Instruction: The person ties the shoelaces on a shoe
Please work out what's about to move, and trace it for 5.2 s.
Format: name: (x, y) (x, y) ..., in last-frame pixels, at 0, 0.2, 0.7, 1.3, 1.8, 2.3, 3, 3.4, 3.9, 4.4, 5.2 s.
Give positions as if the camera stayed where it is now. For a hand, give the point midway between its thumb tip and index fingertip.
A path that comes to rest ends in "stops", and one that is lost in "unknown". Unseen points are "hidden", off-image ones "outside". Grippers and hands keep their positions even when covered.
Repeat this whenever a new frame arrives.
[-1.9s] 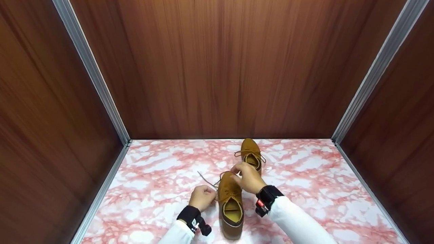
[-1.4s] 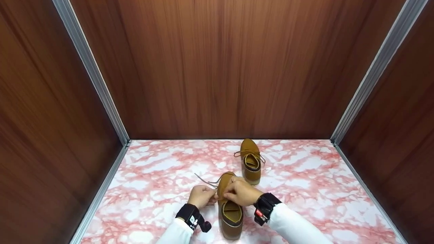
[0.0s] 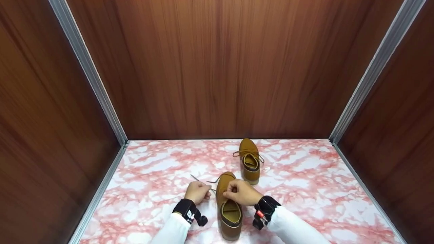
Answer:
brown shoelace: (219, 190) (219, 189) (223, 188) (224, 186) (223, 187) (222, 188) (224, 190) (226, 191) (228, 191) stops
left hand: (214, 186) (212, 183) (222, 172) (224, 174) (220, 175) (212, 177) (214, 183) (219, 190) (230, 198) (241, 208) (229, 180)
right hand: (231, 193) (231, 192) (231, 193) (231, 193) (232, 192) (232, 189) (235, 183) (237, 180) stops

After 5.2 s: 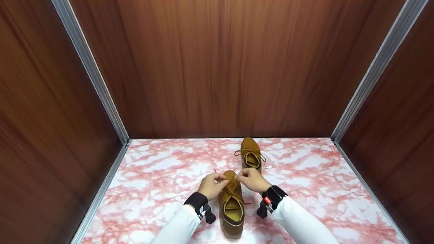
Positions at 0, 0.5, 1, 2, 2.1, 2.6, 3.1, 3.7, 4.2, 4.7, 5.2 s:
left hand: (231, 179) (233, 183) (237, 187) (235, 186) (234, 186) (232, 186) (231, 187) (230, 188) (231, 189) stops
right hand: (241, 177) (240, 177) (243, 175) (244, 194) (243, 196) (242, 198) (247, 196) (246, 195) (240, 191) stops

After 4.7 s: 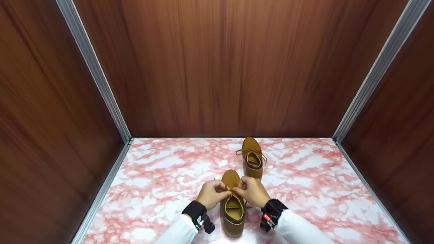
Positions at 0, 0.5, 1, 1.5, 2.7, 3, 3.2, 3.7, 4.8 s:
right hand: (241, 187) (240, 189) (241, 190) (239, 188) (237, 189) (238, 189) (237, 189) (238, 188) (242, 203)

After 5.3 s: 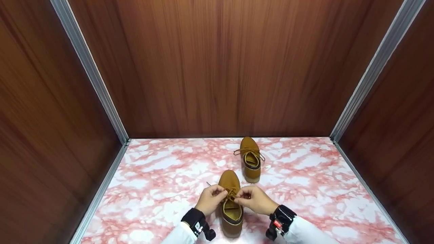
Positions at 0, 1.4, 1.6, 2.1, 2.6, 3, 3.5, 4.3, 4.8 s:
left hand: (230, 191) (222, 184) (220, 182) (219, 182) (218, 184) (220, 186) (218, 185) (213, 188) (210, 191)
right hand: (239, 199) (246, 181) (247, 180) (251, 184) (254, 183) (250, 189) (253, 183) (259, 184) (261, 187)

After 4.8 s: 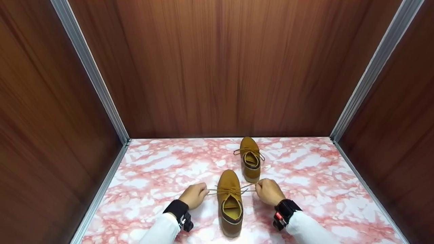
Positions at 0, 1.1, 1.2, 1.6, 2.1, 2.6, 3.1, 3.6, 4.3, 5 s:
tan suede shoe: (230, 203) (230, 203) (230, 203) (230, 203) (230, 203) (230, 203) (230, 203) (230, 202) (224, 180) (221, 162)
brown shoelace: (231, 191) (230, 192) (230, 192) (230, 191) (230, 191) (230, 191) (230, 191) (230, 191) (224, 171) (221, 154)
left hand: (209, 190) (209, 193) (208, 194) (211, 195) (216, 199) (226, 204) (226, 205) (227, 205) (223, 182) (220, 165)
right hand: (261, 186) (263, 187) (263, 187) (261, 187) (256, 187) (248, 203) (241, 210) (239, 208) (233, 184) (231, 166)

